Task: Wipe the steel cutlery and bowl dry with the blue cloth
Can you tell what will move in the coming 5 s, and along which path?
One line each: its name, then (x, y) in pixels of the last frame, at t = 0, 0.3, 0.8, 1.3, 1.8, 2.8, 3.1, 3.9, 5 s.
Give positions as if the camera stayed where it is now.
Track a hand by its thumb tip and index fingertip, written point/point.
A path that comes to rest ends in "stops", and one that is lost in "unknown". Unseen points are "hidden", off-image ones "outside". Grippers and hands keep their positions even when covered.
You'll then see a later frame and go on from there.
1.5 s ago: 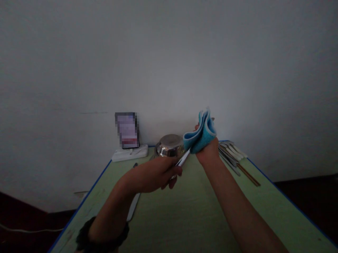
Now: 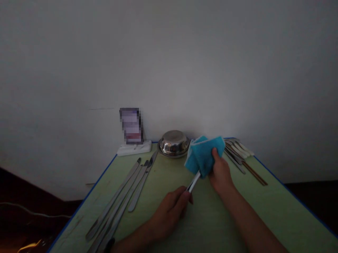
blue cloth: (205, 155) (197, 159) (197, 160) (229, 156) (228, 156) (226, 158) (204, 165) (236, 153) (249, 140)
steel table knife: (196, 179) (192, 182) (190, 181) (204, 178) (196, 183) (207, 185) (194, 187) (206, 187) (202, 155)
left hand: (190, 192)/(192, 205) (190, 191)/(191, 203) (190, 190)/(190, 201) (189, 187)/(194, 194) (192, 192)/(191, 197) (198, 204)/(194, 211) (194, 194)/(191, 198) (197, 205)/(194, 211) (202, 173)/(201, 158)
right hand: (213, 148)/(207, 151) (207, 156)/(198, 159) (207, 154)/(199, 156) (235, 146)/(231, 150) unknown

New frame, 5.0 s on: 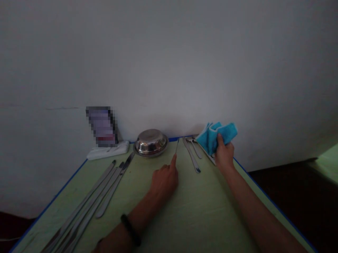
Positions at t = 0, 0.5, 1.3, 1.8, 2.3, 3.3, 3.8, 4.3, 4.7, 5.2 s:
blue cloth: (215, 136) (220, 139) (218, 140) (215, 142) (195, 141) (149, 138) (148, 138) (148, 144) (179, 151) (181, 150)
steel table knife: (176, 153) (186, 151) (193, 155) (194, 154) hidden hidden hidden hidden hidden hidden
steel table knife: (117, 183) (117, 183) (117, 183) (117, 183) (117, 183) (117, 183) (114, 179) (111, 174) (137, 169) (152, 179)
left hand: (174, 170)/(175, 156) (191, 162)/(187, 154) (191, 160)/(191, 155) (195, 164)/(192, 152) (186, 169)/(185, 161) (113, 184)/(108, 177) unknown

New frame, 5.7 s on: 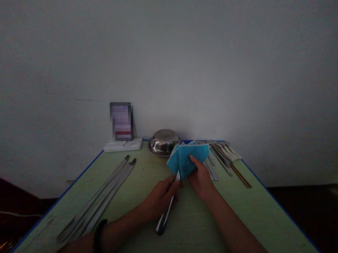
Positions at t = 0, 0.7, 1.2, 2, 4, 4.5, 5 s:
blue cloth: (186, 157) (203, 155) (189, 158) (196, 148) (180, 164) (206, 156) (176, 164)
steel table knife: (175, 187) (187, 183) (181, 182) (185, 168) (181, 179) (194, 178) (177, 178)
left hand: (180, 181)/(182, 188) (187, 193)/(183, 201) (184, 189)/(182, 194) (180, 182)/(184, 189) (183, 185)/(178, 200) (185, 192)/(188, 199) (180, 180)/(177, 196)
right hand: (191, 155)/(188, 153) (208, 152)/(208, 147) (190, 154)/(189, 151) (204, 153)/(204, 149) (193, 160)/(187, 161) (211, 152)/(207, 152) (189, 165)/(182, 165)

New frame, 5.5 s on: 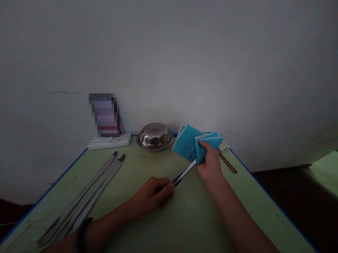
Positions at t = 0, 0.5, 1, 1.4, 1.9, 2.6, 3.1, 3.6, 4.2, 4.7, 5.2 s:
blue cloth: (195, 144) (188, 149) (175, 150) (173, 152) (171, 149) (169, 153) (197, 148) (186, 148) (170, 159) (192, 146) (169, 159)
steel table knife: (188, 169) (181, 169) (176, 157) (177, 158) (173, 156) (175, 164) (184, 174) (181, 176) (171, 180) (182, 175) (171, 179)
left hand: (175, 186)/(169, 201) (174, 182)/(171, 197) (170, 174)/(167, 188) (170, 173)/(167, 187) (167, 170)/(166, 184) (169, 172)/(166, 190) (174, 193)/(165, 210) (177, 191)/(166, 206) (175, 186)/(166, 202) (178, 193)/(166, 207) (175, 183)/(166, 200)
right hand: (198, 141)/(200, 137) (204, 140)/(192, 135) (179, 148)/(181, 140) (175, 151)/(178, 143) (184, 145)/(179, 139) (173, 152)/(171, 148) (203, 144)/(198, 141) (199, 144)/(193, 143) (182, 152)/(175, 160) (199, 140)/(196, 140) (179, 152)/(173, 156)

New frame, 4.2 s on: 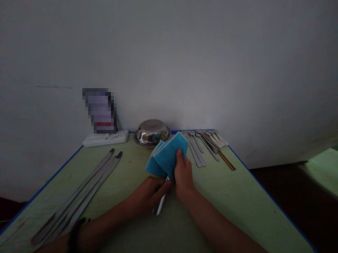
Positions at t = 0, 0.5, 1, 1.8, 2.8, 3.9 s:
blue cloth: (167, 156) (190, 143) (166, 156) (186, 147) (196, 141) (188, 143)
steel table knife: (168, 177) (179, 172) (168, 177) (180, 170) (184, 171) (179, 163)
left hand: (172, 183)/(163, 199) (175, 190)/(162, 205) (172, 181)/(163, 198) (172, 185)/(166, 198) (167, 194)/(152, 202) (169, 180)/(171, 185)
right hand: (179, 149)/(172, 157) (197, 137)/(194, 137) (176, 149)/(170, 153) (197, 142)/(191, 141) (208, 138)/(202, 136) (198, 138)/(192, 138)

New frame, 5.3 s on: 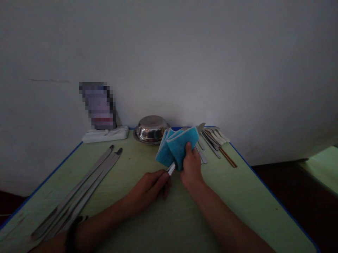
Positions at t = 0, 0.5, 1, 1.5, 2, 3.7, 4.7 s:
blue cloth: (176, 147) (169, 151) (170, 152) (180, 145) (186, 142) (173, 127) hidden
steel table knife: (175, 164) (170, 162) (166, 168) (178, 170) (178, 164) (167, 151) (171, 153)
left hand: (169, 174)/(170, 188) (167, 169)/(165, 184) (167, 171)/(161, 183) (169, 188)/(159, 199) (171, 179)/(171, 174) (162, 162)/(160, 181) (160, 162)/(170, 177)
right hand: (189, 141)/(183, 142) (180, 148)/(172, 150) (182, 149)/(175, 150) (192, 140)/(185, 141) (196, 139)/(192, 133) (187, 114)/(177, 116) unknown

